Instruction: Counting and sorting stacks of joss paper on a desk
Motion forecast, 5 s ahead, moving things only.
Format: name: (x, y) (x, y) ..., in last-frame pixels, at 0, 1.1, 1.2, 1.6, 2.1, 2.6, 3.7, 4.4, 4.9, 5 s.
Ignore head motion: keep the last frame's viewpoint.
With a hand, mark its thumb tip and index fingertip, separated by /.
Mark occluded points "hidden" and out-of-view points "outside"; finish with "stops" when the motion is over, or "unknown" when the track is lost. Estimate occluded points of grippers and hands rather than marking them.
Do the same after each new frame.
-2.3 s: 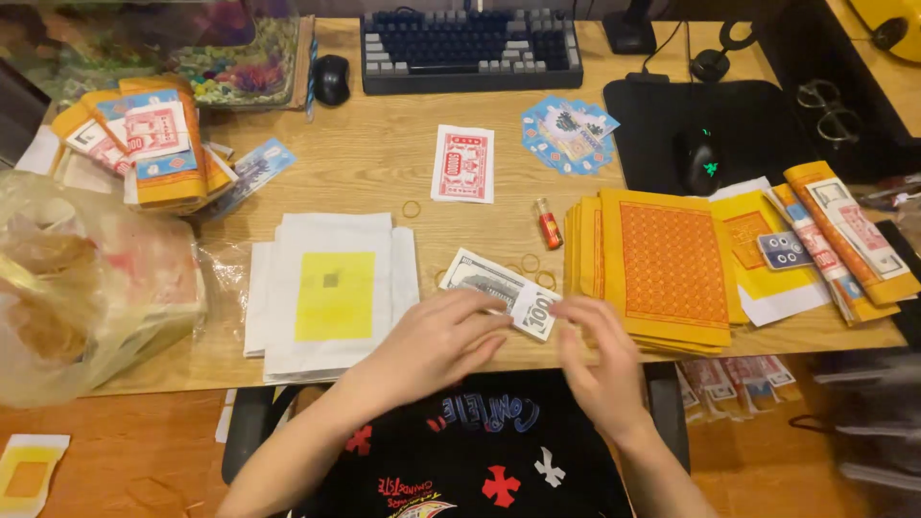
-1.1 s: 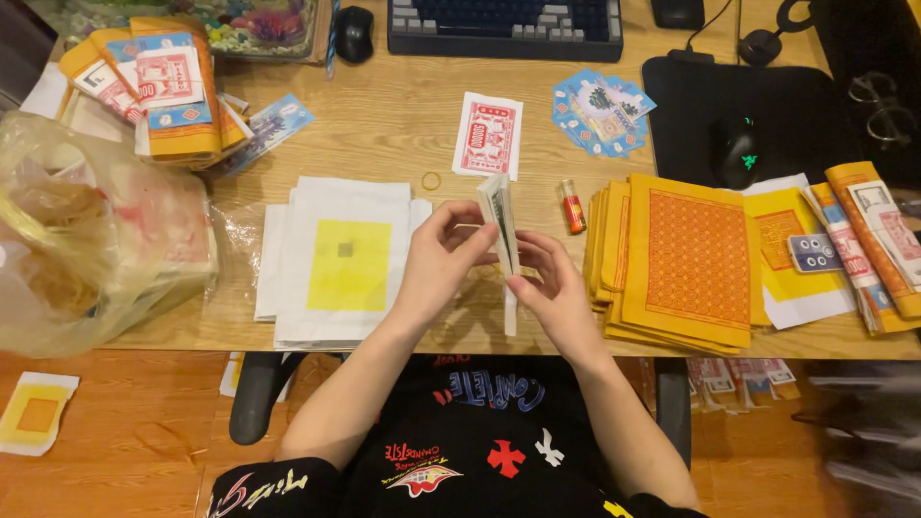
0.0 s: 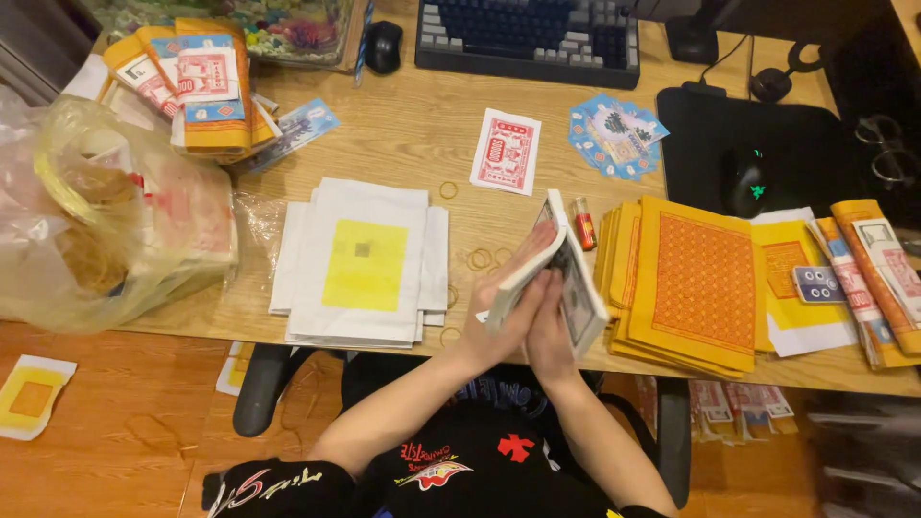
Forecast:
thick stack of imitation $100 notes: (530, 256) (418, 214) (426, 219) (430, 228) (443, 229) (444, 233) (464, 241) (493, 268) (543, 247) (561, 242)
stack of smaller imitation $100 notes: (580, 299) (528, 288) (529, 288) (545, 284) stops
left hand: (548, 270)/(554, 231) (410, 206)/(410, 201) (414, 211)/(414, 208) (423, 221)/(420, 224) (436, 224)/(432, 228) (437, 225)/(433, 233) (459, 230)/(462, 224) (489, 255)/(492, 254) (533, 284)/(534, 253) (541, 289)/(555, 264)
right hand: (546, 273)/(562, 241) (531, 287)/(541, 252) (533, 288)/(543, 252) (573, 280)/(572, 250) outside outside (761, 434)/(695, 459) (492, 321)/(513, 287) (528, 308)/(572, 255) (540, 303)/(582, 254)

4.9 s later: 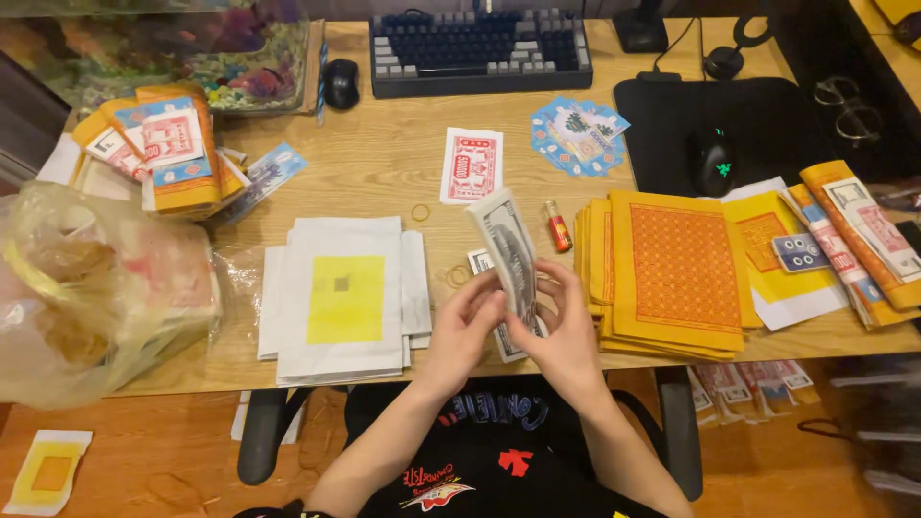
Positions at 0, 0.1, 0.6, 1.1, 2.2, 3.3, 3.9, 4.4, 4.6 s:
thick stack of imitation $100 notes: (509, 259) (525, 252) (562, 265) (574, 263) (484, 313) (489, 305) (501, 303) (455, 278) (431, 264)
left hand: (504, 297)/(503, 266) (510, 301)/(521, 275) (499, 338)/(539, 328) (287, 441)/(305, 438) (473, 371)/(496, 330) (517, 308)/(529, 290) (530, 297)/(538, 309) (462, 268)/(484, 257) (430, 253)/(460, 244)
right hand: (504, 320)/(539, 263) (513, 314)/(549, 261) (544, 301)/(562, 259) (557, 289)/(555, 264) (496, 350)/(518, 288) (513, 331)/(532, 275) (506, 329)/(527, 279) (594, 254)/(590, 233) (586, 222)/(581, 213)

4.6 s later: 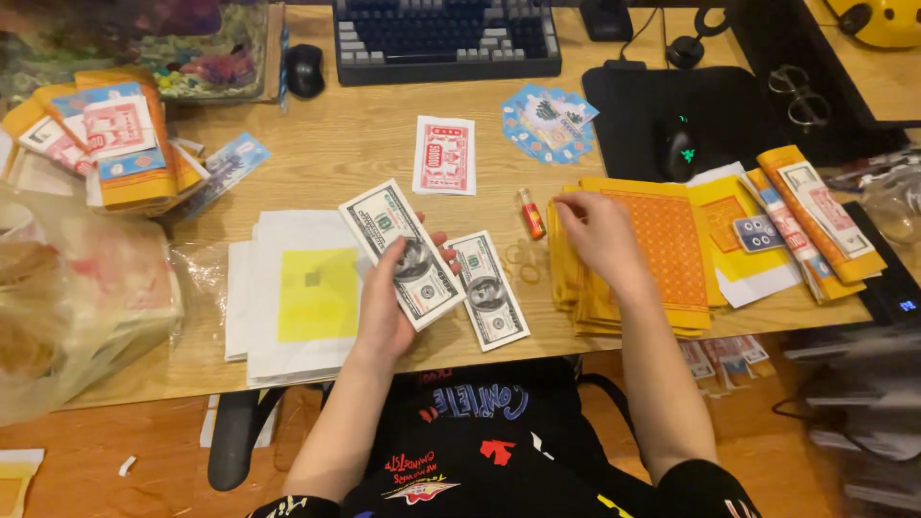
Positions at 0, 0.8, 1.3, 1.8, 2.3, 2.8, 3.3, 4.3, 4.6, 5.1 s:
thick stack of imitation $100 notes: (404, 255) (413, 259) (413, 273) (438, 286) (454, 287) (451, 287) (458, 278) (452, 268) (441, 260) (449, 255)
red lighter: (531, 216) (490, 210) (471, 208) (435, 290) (452, 294) (450, 291) (453, 290) (438, 275) (436, 272) (440, 266)
left hand: (402, 243)/(433, 234) (396, 243)/(432, 224) (391, 243)/(432, 223) (405, 261)/(459, 222) (411, 258)/(473, 235) (414, 248)/(484, 240) (402, 244)/(478, 237) (372, 230)/(467, 222) (365, 239)/(450, 218) (413, 229)/(436, 233)
right hand: (558, 208)/(553, 200) (485, 232)/(493, 200) (474, 199)/(477, 188) (436, 301)/(439, 289) (472, 309)/(456, 301) (460, 317)/(460, 305) (455, 307)/(466, 291) (449, 291)/(450, 290) (436, 287)/(444, 277) (436, 277)/(431, 254)

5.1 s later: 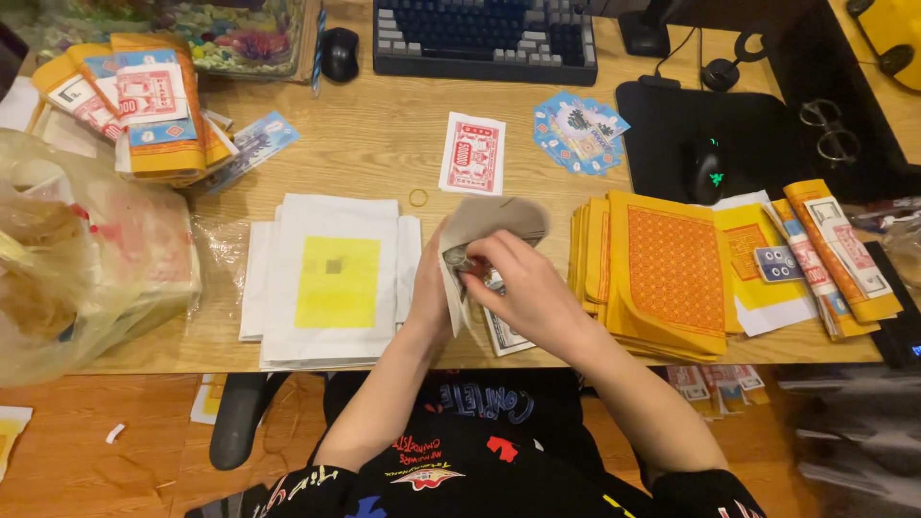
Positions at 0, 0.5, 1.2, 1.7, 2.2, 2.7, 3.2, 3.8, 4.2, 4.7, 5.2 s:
thick stack of imitation $100 notes: (478, 256) (496, 230) (504, 231) (521, 230) (525, 233) (526, 236) (512, 257) (487, 287) stops
red lighter: (476, 268) (477, 250) (561, 250) (561, 250) (561, 250) (561, 250) hidden hidden hidden hidden hidden
thin batch of imitation $100 notes: hidden hidden hidden hidden hidden hidden (522, 262) (523, 266) (519, 274) (517, 282) (514, 282)
left hand: (444, 226)/(467, 232) (474, 262)/(465, 230) (478, 268)/(461, 240) (485, 274)/(470, 246) (487, 275)/(470, 244) (486, 275)/(473, 247) (485, 283)/(463, 233) (504, 276)/(501, 267) (497, 243)/(497, 231) (494, 230)/(500, 227) (480, 231)/(480, 210)
right hand: (467, 277)/(465, 253) (492, 253)/(484, 238) (582, 201)/(583, 173) (546, 202)/(552, 159) (542, 195)/(543, 158) (547, 196)/(544, 168) (556, 240)/(559, 220) (546, 255)/(560, 201) (520, 260)/(523, 250) (519, 270)/(519, 256) (518, 270)/(520, 258)

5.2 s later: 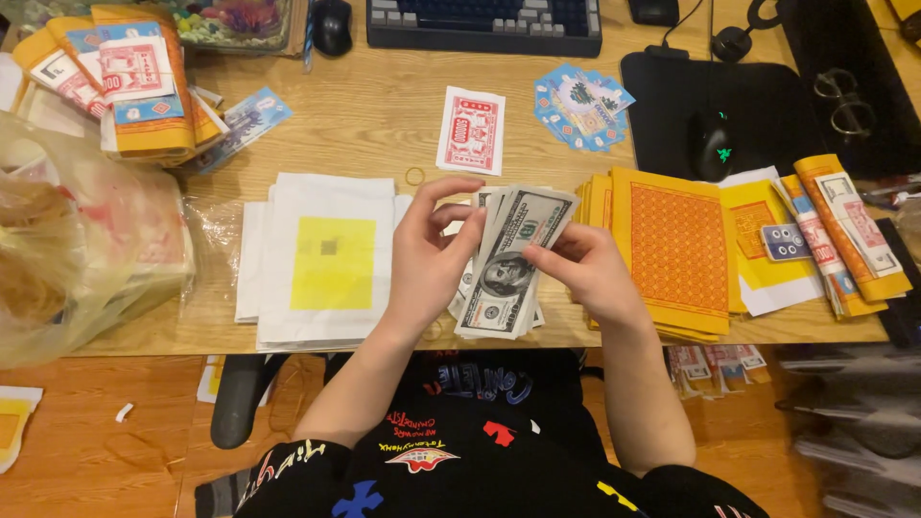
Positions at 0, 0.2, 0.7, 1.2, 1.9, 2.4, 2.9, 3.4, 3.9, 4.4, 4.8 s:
thin batch of imitation $100 notes: (512, 263) (513, 264) (507, 268) (511, 269) (510, 268) (509, 266) (518, 250) (503, 237) (505, 237) (370, 101) (376, 117)
left hand: (477, 210)/(476, 188) (486, 206)/(499, 195) (482, 214)/(468, 191) (486, 215)/(496, 213) (481, 212)/(494, 212) (480, 225)/(464, 193) (503, 252)/(484, 198) (517, 253)/(522, 239) (529, 271)/(537, 260) (375, 98)/(379, 93) (403, 135)/(391, 132)
right hand: (517, 250)/(519, 239) (513, 251)/(516, 238) (511, 258)/(511, 243) (517, 260)/(515, 245) (513, 258)/(510, 241) (510, 254)/(506, 239) (522, 245)/(525, 226) (521, 219)/(525, 187) (535, 214)/(508, 175) (556, 207)/(552, 169) (562, 203)/(554, 180)

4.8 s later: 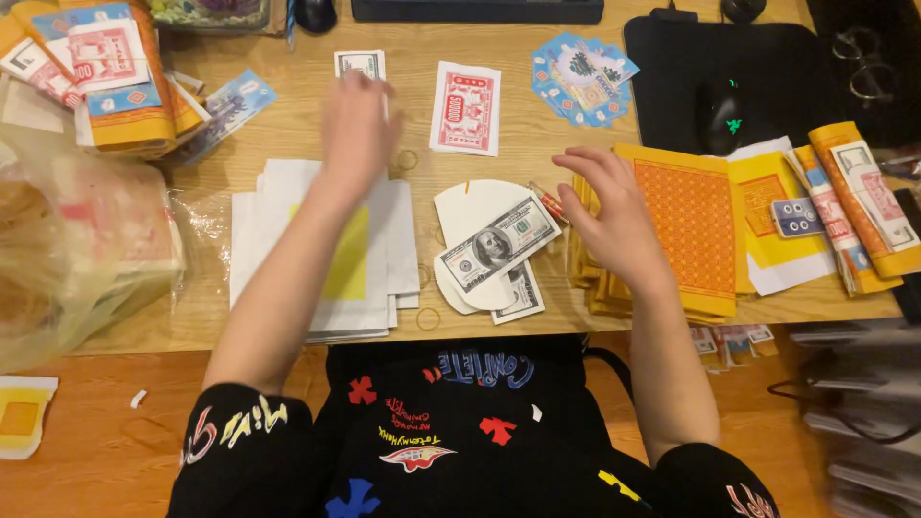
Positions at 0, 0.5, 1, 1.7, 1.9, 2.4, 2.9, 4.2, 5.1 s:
left hand: (393, 120)/(380, 117) (510, 283)/(505, 282) (509, 285)/(504, 283) (510, 285)/(504, 284) (510, 285)/(504, 284) (513, 280)/(505, 232) (511, 277)/(513, 240) (512, 238)/(517, 194) (487, 246)/(511, 212)
right hand: (560, 190)/(552, 165) (552, 201)/(535, 187) (546, 204)/(523, 188) (552, 200)/(527, 179) (553, 200)/(526, 188) (553, 202)/(527, 196) (545, 200)/(525, 183) (525, 224)/(524, 168) (532, 200)/(528, 189)

